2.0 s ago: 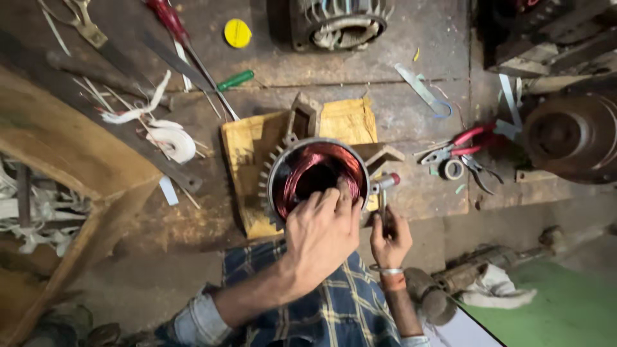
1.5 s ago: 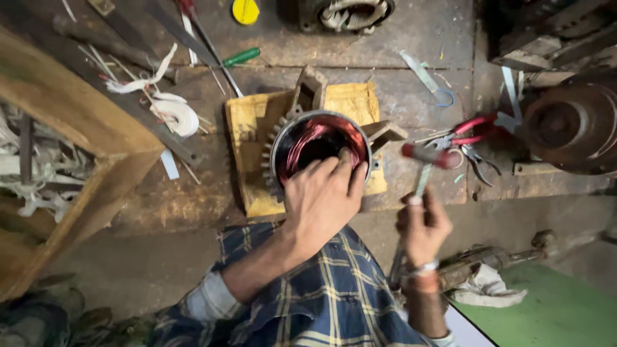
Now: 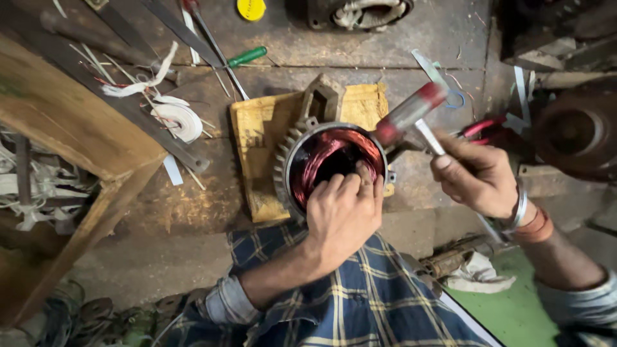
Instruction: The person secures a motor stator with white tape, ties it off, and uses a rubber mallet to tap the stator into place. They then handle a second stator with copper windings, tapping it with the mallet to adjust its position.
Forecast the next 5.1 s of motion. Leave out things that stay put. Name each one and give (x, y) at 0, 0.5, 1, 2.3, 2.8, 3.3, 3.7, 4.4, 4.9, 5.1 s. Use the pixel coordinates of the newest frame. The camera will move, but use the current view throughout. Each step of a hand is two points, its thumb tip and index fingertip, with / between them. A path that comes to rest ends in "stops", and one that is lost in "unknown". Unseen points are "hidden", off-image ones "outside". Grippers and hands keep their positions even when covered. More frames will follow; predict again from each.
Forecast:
red-tipped mallet with metal handle: (421, 125) (440, 144) (440, 134) (388, 245) (378, 239) (426, 252) (396, 236) (372, 225) (448, 195) (452, 221)
left hand: (381, 181)/(363, 164) (356, 149)/(360, 132) (349, 150)/(355, 139) (314, 184)/(317, 178) (311, 187)/(312, 182) (343, 210)/(283, 160) (344, 208)/(276, 159) (340, 211)/(275, 162) (337, 215)/(296, 168) (322, 175)/(305, 118)
right hand: (442, 164)/(429, 133) (434, 178)/(432, 148) (433, 173)/(428, 141) (391, 255)/(388, 235) (383, 253)/(382, 232) (439, 275)/(463, 236) (418, 251)/(419, 213) (386, 238)/(378, 206) (453, 227)/(470, 183) (440, 240)/(462, 212)

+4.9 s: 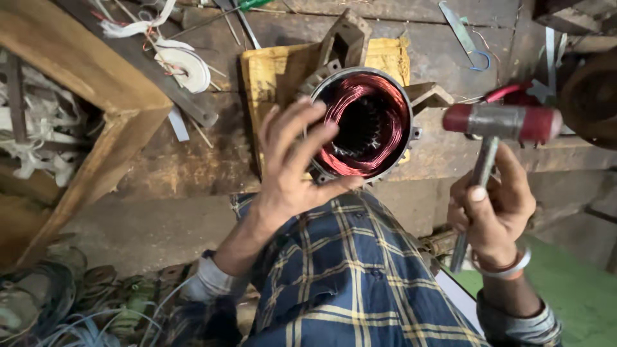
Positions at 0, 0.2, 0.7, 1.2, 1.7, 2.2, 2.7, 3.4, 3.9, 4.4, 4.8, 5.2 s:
red-tipped mallet with metal handle: (492, 143) (490, 175) (448, 136) (411, 136) (424, 127) (424, 127) (424, 127) (497, 114) (393, 89) (402, 115) (394, 133) (376, 125)
left hand: (358, 172)/(320, 116) (343, 130)/(329, 63) (358, 125)/(336, 39) (429, 83)/outside (439, 78)/(436, 3) (415, 77)/(354, 1) (377, 66)/(345, 22) (331, 120)/(323, 104) (333, 122)/(329, 108) (337, 127)/(326, 111) (339, 130)/(327, 105) (339, 130)/(327, 105)
right hand: (482, 187)/(504, 141) (463, 204)/(490, 174) (423, 157)/(441, 143) (394, 153)/(406, 144) (402, 163)/(414, 148) (353, 174)/(357, 145) (397, 170)/(394, 149) (475, 161)/(479, 128) (422, 145)/(423, 97) (407, 164)/(408, 122) (410, 171)/(405, 139) (409, 169)/(408, 138)

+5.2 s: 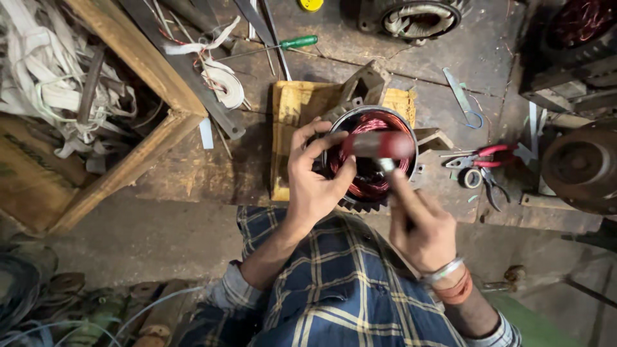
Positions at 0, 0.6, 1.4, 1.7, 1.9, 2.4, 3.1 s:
red-tipped mallet with metal handle: (384, 160) (435, 188) hidden hidden hidden hidden hidden
motor stator with copper windings: (367, 156) (366, 158) (371, 146) (368, 132) (365, 130) (367, 128) (362, 143)
left hand: (351, 161)/(344, 137) (360, 139)/(348, 127) (348, 138)/(355, 118) (350, 126)/(348, 111) (350, 130)/(340, 121) (370, 130)/(345, 118) outside
right hand: (409, 203)/(411, 174) (420, 216)/(432, 206) (351, 176)/(353, 159) (360, 164)/(365, 149) unknown

